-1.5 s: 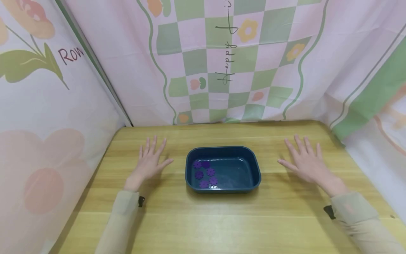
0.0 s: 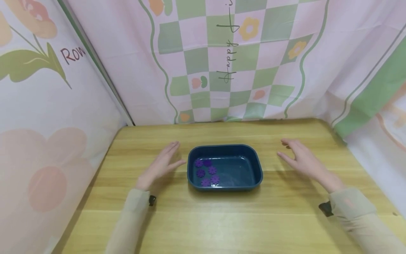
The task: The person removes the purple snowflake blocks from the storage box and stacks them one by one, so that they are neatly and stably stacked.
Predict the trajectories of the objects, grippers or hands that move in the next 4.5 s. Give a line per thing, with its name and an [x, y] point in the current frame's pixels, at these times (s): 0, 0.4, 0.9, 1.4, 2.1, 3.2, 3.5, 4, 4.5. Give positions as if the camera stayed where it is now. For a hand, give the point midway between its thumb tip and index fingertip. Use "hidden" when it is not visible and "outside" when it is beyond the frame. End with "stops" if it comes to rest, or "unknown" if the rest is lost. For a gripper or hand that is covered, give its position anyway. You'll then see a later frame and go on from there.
left hand: [191, 151] [195, 153] [199, 153] [202, 153] stops
right hand: [289, 146] [284, 149] [282, 149] [278, 148] [271, 147] [259, 147] [255, 147] [250, 148] [247, 150]

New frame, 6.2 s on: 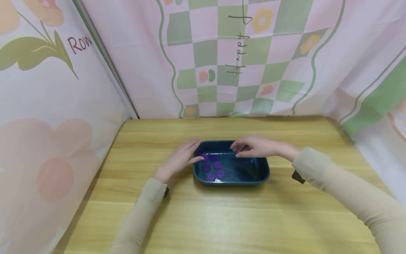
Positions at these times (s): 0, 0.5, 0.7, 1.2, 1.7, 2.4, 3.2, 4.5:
right hand: [242, 153] [237, 154] [236, 154] [230, 155] [228, 156] [226, 160] [224, 163] [223, 164]

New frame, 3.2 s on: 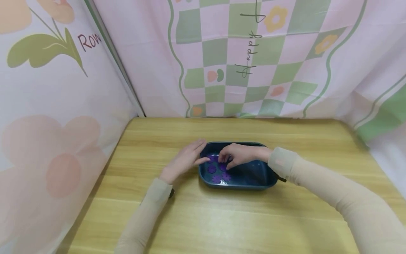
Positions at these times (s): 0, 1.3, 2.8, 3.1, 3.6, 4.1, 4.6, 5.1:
purple snowflake block: [223, 167] [223, 167] [224, 167] [226, 167] [226, 165] [227, 162] [232, 158] [237, 156]
right hand: [231, 165] [230, 166] [232, 167] [233, 168] [233, 167] [236, 164] [242, 159] [247, 157]

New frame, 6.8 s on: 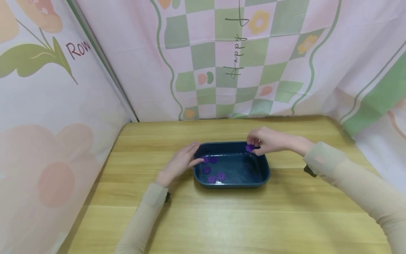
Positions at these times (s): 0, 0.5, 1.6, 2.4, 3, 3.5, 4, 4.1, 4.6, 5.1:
purple snowflake block: [250, 148] [256, 147] [264, 147] [272, 149] [276, 152] [278, 155] [280, 158] [281, 159] [283, 160] [283, 162]
right hand: [260, 149] [266, 149] [275, 148] [283, 151] [287, 154] [289, 157] [292, 160] [292, 160] [293, 162] [293, 164]

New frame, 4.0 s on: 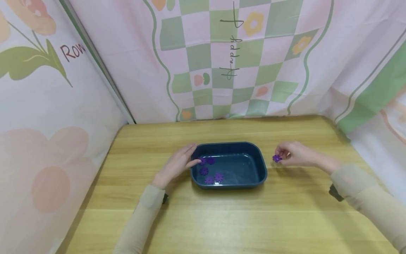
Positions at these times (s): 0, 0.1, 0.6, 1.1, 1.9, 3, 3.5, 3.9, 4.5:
purple snowflake block: [277, 158] [277, 159] [279, 160] [279, 162] [281, 163] stops

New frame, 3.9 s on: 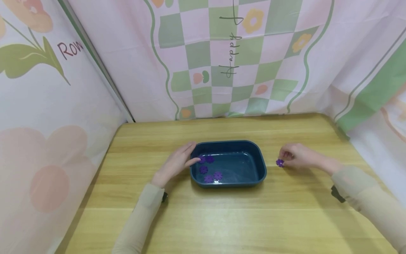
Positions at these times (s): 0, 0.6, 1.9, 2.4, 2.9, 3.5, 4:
right hand: [290, 162] [289, 156] [276, 153] [270, 153] [265, 153] [259, 156] [255, 159]

